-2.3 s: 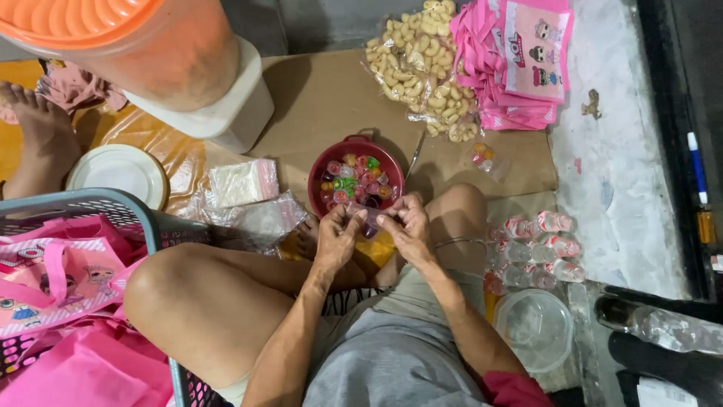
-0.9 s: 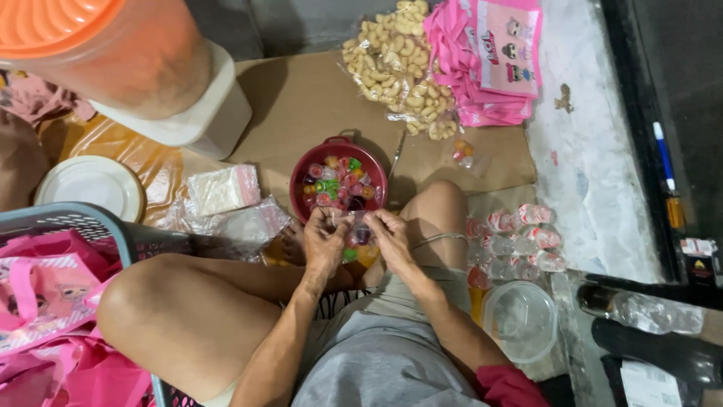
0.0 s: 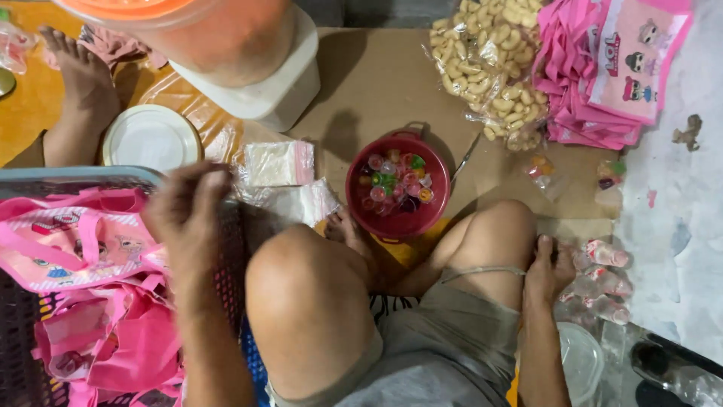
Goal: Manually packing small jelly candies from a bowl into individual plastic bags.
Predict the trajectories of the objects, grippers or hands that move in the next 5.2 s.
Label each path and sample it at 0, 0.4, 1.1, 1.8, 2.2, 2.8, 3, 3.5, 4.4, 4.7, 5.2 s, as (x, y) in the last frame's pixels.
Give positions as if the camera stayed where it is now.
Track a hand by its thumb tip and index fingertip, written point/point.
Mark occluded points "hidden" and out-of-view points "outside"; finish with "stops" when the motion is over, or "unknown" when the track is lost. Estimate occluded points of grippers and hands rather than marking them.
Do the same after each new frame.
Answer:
small clear zip bag: hidden (314, 202) (308, 201) (370, 159) (446, 185) (418, 187) (400, 192) (361, 177) (372, 174) (373, 169) (354, 167)
pink jelly cup: hidden hidden hidden hidden hidden hidden hidden hidden (392, 197) (390, 191) (353, 161)
left hand: (218, 173)/(212, 164) (332, 205)/(312, 200) (305, 195)/(292, 203) (363, 167)/(352, 140) (432, 205)/(430, 178) (432, 181)/(426, 170) (390, 171)/(394, 158) (354, 160)/(356, 159) (380, 164)/(371, 168) (391, 169)/(379, 166) (366, 152)/(346, 149)
right hand: (545, 235)/(544, 240) (529, 228)/(538, 230) (532, 221)/(544, 223) (452, 236)/(470, 221) (461, 217)/(462, 217) (433, 188)/(436, 183) (408, 188)/(410, 187) (382, 205)/(385, 195) (403, 197)/(402, 187) (384, 178)/(388, 170) (363, 211)/(372, 200)

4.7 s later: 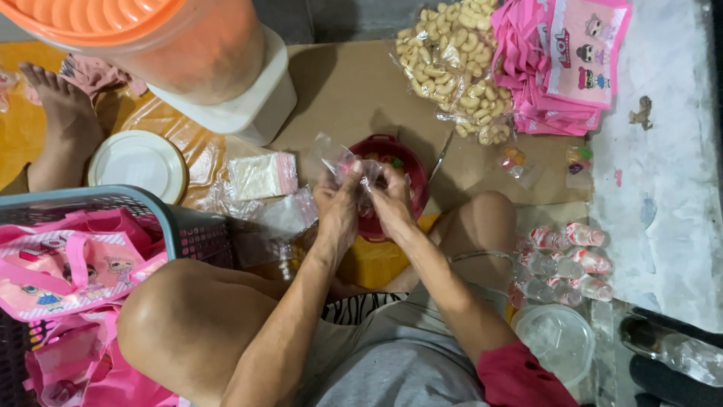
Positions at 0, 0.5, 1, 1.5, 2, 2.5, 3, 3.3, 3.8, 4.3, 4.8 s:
small clear zip bag: (346, 166) (327, 165) (330, 168) (339, 170) (348, 172) (347, 176) (347, 173) (340, 174) (337, 172) (339, 175) (343, 176)
pink jelly cup: (365, 187) (326, 160) (328, 164) (340, 167) (352, 169) (337, 160) (328, 156) (321, 159) (319, 159) (319, 163) (324, 166)
green jelly cup: hidden hidden hidden hidden hidden hidden hidden hidden hidden (377, 191) (358, 183)
left hand: (360, 163)/(350, 163) (336, 150)/(319, 150) (337, 153)/(323, 156) (353, 159)/(340, 163) (352, 163)/(342, 160) (348, 164)/(354, 169) (336, 159)/(338, 160) (335, 156)/(327, 162) (337, 159)/(331, 165) (338, 162)/(329, 166) (345, 165)/(330, 170)
right hand: (358, 175)/(361, 167) (345, 211)/(352, 200) (371, 198)/(375, 182) (357, 191)/(362, 181) (365, 194)/(356, 181) (366, 198)/(354, 179) (376, 196)/(358, 187) (376, 187)/(372, 180) (371, 203)/(375, 207) (390, 191)/(387, 182) (365, 186)/(367, 183)

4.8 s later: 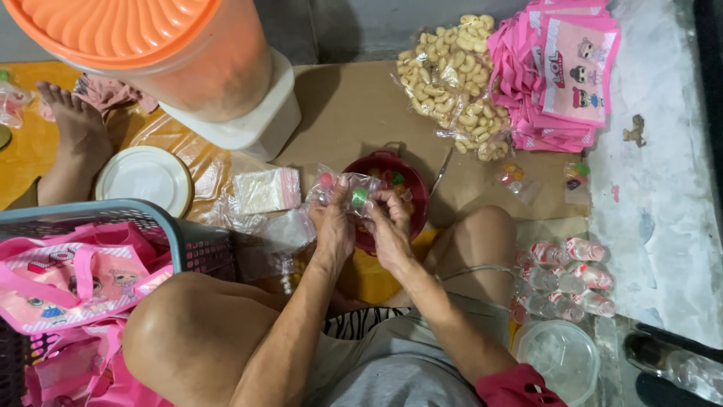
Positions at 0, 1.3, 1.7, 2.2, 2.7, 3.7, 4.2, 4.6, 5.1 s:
small clear zip bag: (345, 190) (336, 188) (344, 192) (352, 193) (379, 191) (420, 222) (419, 223) (416, 224) (413, 227)
pink jelly cup: (325, 180) (316, 180) (323, 182) (332, 183) (367, 201) (411, 240) (410, 241) (408, 243) (405, 247)
green jelly cup: (359, 197) (344, 181) (351, 185) (358, 188) (380, 187) (428, 222) (427, 222) (426, 223) (424, 228)
green jelly cup: (398, 179) (392, 178) (371, 195) (362, 207) (385, 205) (413, 230) stops
left hand: (346, 179)/(331, 184) (335, 176)/(325, 183) (338, 175)/(327, 182) (348, 179)/(343, 184) (354, 182)/(358, 183) (417, 209)/(412, 218) (418, 210)/(410, 224) (417, 212)/(412, 224) (418, 215)/(416, 221)
right hand: (366, 199)/(367, 196) (393, 186)/(392, 176) (373, 205)/(372, 188) (373, 209)/(372, 202) (395, 195)/(389, 196) (450, 208)/(462, 196) (446, 206)/(461, 194) (437, 208)/(454, 196) (427, 209)/(444, 198)

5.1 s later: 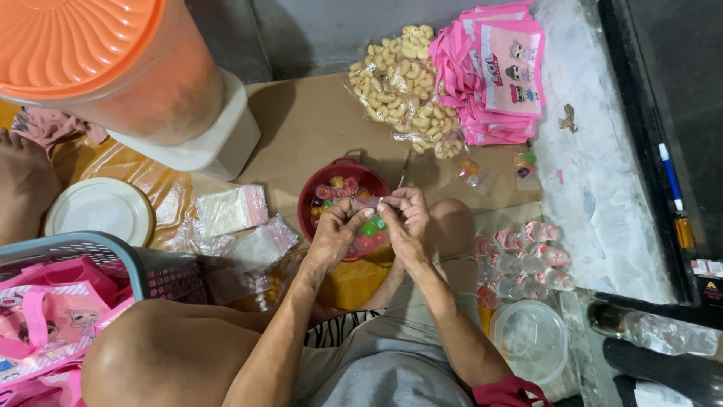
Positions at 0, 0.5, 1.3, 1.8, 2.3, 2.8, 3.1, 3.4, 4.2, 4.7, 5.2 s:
small clear zip bag: (369, 224) (368, 221) (367, 227) (396, 217) (494, 161) stops
small clear zip bag: hidden hidden hidden hidden hidden (265, 233) (267, 233) (267, 232) (226, 240) (288, 185) (330, 190)
pink jelly cup: (364, 243) (363, 244) (363, 244) (395, 233) (448, 193) (486, 163) stops
green jelly cup: (378, 223) (377, 226) (378, 227) (400, 219) (457, 185) (501, 160) stops
green jelly cup: (368, 230) (368, 231) (363, 230) (391, 222) (452, 190) (498, 166) stops
left hand: (371, 211)/(370, 217) (378, 214)/(364, 200) (353, 202)/(350, 196) (345, 208)/(334, 175) (209, 264)/(168, 209) (261, 246)/(253, 243) (280, 234)/(259, 238) (278, 229)/(257, 233) (222, 230)/(215, 233) (296, 194)/(281, 181) (342, 217)/(341, 202)
right hand: (380, 204)/(395, 193) (380, 209)/(394, 200) (392, 202)/(399, 197) (392, 209)/(404, 202) (463, 191)/(466, 186) (422, 200)/(431, 192) (424, 205)/(433, 197) (425, 203)/(434, 197) (413, 199)/(423, 185) (309, 186)/(302, 174) (357, 202)/(352, 195)

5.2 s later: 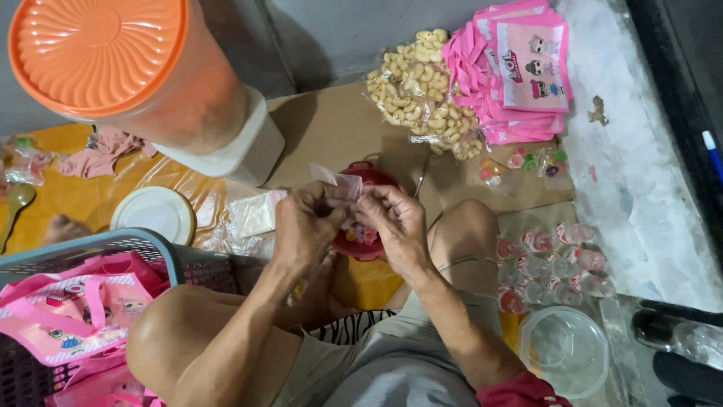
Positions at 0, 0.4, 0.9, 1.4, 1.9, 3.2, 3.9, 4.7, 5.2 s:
small clear zip bag: (338, 187) (328, 198) (350, 175) (333, 195) (306, 195) (304, 215) (293, 210) (306, 210) (314, 210)
green jelly cup: hidden hidden hidden hidden hidden (319, 218) (297, 208) (300, 207) (314, 207)
left hand: (349, 211)/(348, 197) (348, 217)/(346, 207) (339, 183)/(312, 181) (332, 192)/(320, 188) (294, 195)/(301, 201) (296, 212)/(302, 225) (302, 203)/(297, 208) (304, 207)/(301, 207) (319, 209)/(313, 208)
right hand: (363, 196)/(359, 191) (361, 202)/(355, 202) (372, 171)/(373, 162) (333, 194)/(333, 185) (322, 193)/(330, 195) (323, 224)/(322, 226) (357, 222)/(356, 223) (329, 222)/(337, 204) (323, 222)/(327, 206)

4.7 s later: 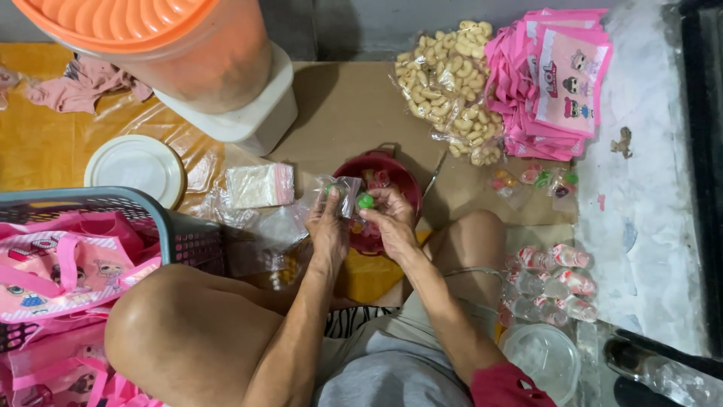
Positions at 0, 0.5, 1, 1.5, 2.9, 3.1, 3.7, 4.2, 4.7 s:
small clear zip bag: (336, 196) (343, 197) (344, 193) (347, 199) (343, 204) (343, 201) (348, 200) stops
green jelly cup: (365, 201) (358, 205) (350, 209) (344, 206) (343, 205) (343, 202) (347, 207) (341, 200) (341, 198)
pink jelly cup: hidden hidden hidden hidden hidden (376, 212) (370, 207) (361, 206) (360, 199)
left hand: (335, 192)/(330, 191) (348, 196)/(340, 193) (344, 192)/(341, 190) (323, 185)/(340, 198) (338, 192)/(334, 195) (341, 187)/(334, 190) (345, 192)/(337, 190) (350, 195)/(341, 194) (344, 191)/(337, 194)
right hand: (358, 212)/(369, 194) (353, 212)/(358, 196) (362, 213)/(360, 207) (355, 221)/(347, 225) (371, 222)/(368, 215) (382, 200)/(381, 196) (369, 206)/(370, 200) (360, 206)/(369, 206) (367, 215)/(361, 207)

